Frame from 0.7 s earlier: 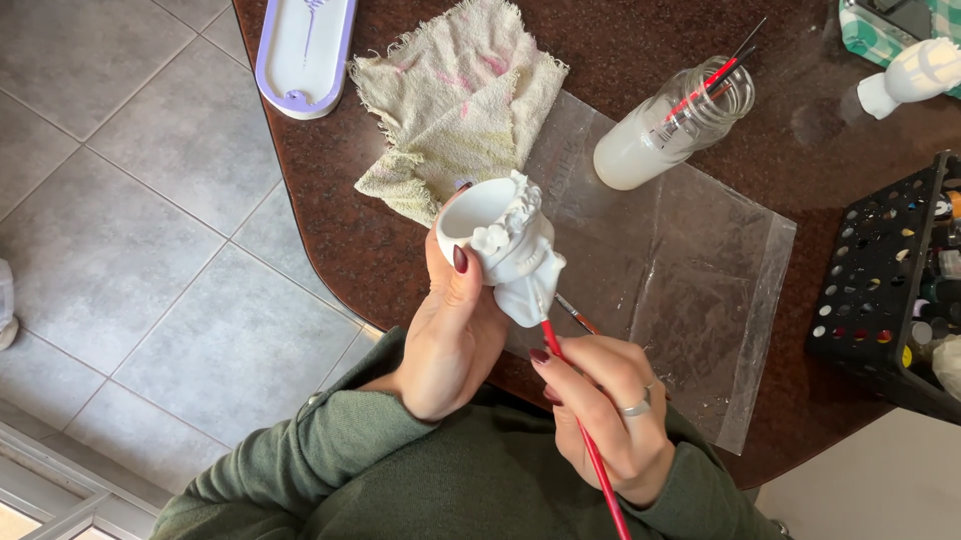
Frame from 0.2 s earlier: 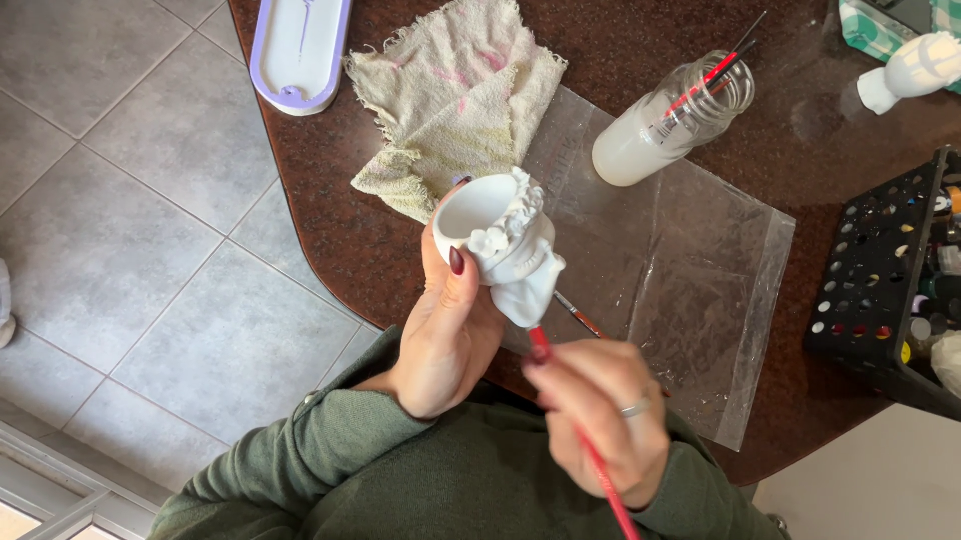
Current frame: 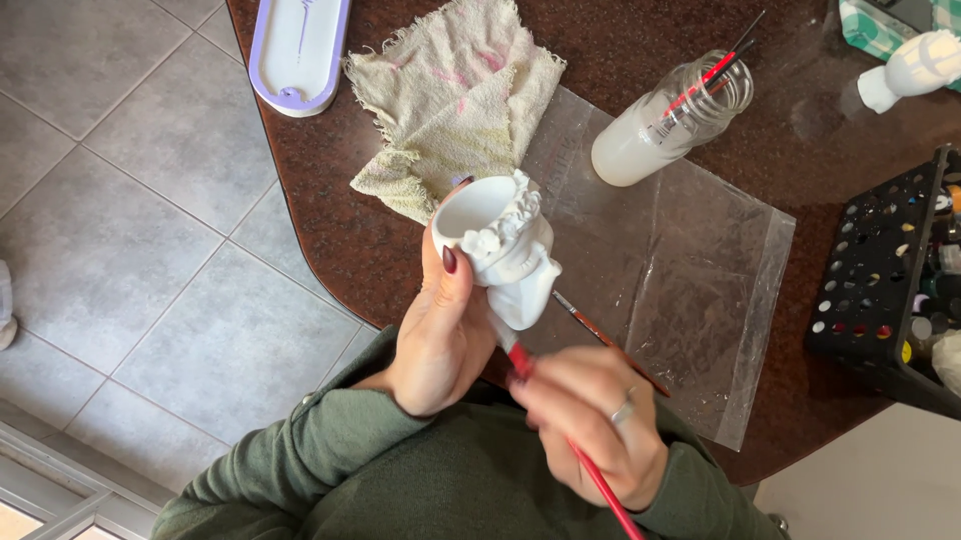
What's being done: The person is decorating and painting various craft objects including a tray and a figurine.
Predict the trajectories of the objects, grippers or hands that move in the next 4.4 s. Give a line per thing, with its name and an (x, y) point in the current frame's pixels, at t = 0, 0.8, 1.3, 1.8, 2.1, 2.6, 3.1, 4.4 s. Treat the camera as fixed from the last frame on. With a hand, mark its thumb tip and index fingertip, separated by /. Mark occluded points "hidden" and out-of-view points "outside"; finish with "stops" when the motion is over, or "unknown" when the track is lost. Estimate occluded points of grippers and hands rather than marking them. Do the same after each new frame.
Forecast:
white figurine planter with flower crown: (497, 247) (454, 325) (455, 311) (463, 315) (467, 311) (472, 313) (484, 334) (470, 312)
red-handled flat paintbrush: (568, 438) (565, 442) (549, 453) (536, 455) (560, 445) (575, 412) (618, 442) (604, 421)
left hand: (453, 255)/(466, 187) (351, 300)/(496, 243) (366, 293)/(497, 241) (391, 289)/(510, 240) (395, 283)/(520, 249) (393, 281)/(530, 260) (407, 304)/(540, 272) (390, 275)/(528, 242)
right hand: (536, 397)/(535, 383) (579, 443)/(578, 427) (563, 472)/(578, 460) (562, 470)/(569, 454) (557, 474)/(567, 457) (565, 476)/(564, 457) (621, 481)/(620, 451) (618, 443)/(633, 435)

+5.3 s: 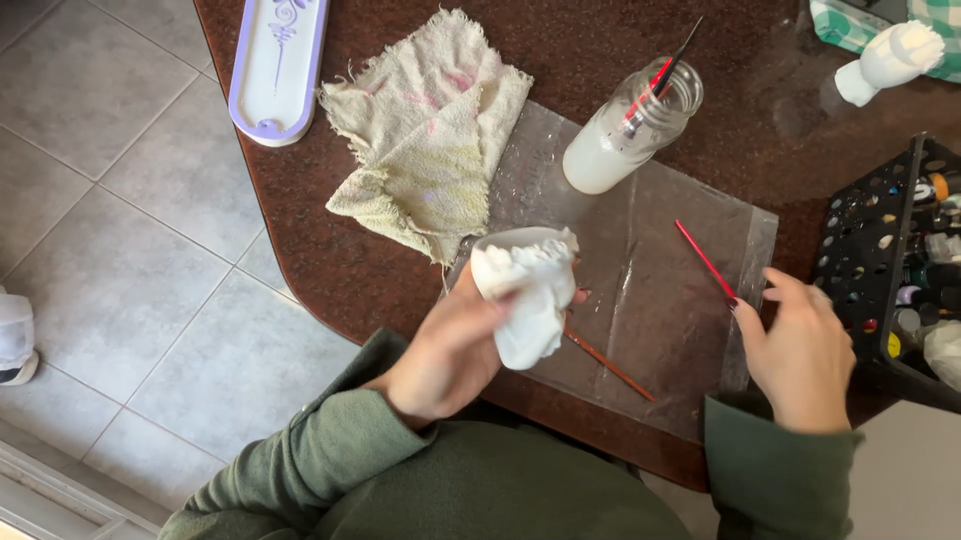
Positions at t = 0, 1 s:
white figurine planter with flower crown: (526, 294) (710, 346)
left hand: (499, 295)/(541, 239) (625, 409)/(653, 283)
right hand: (736, 306)/(758, 283) (670, 382)/(738, 308)

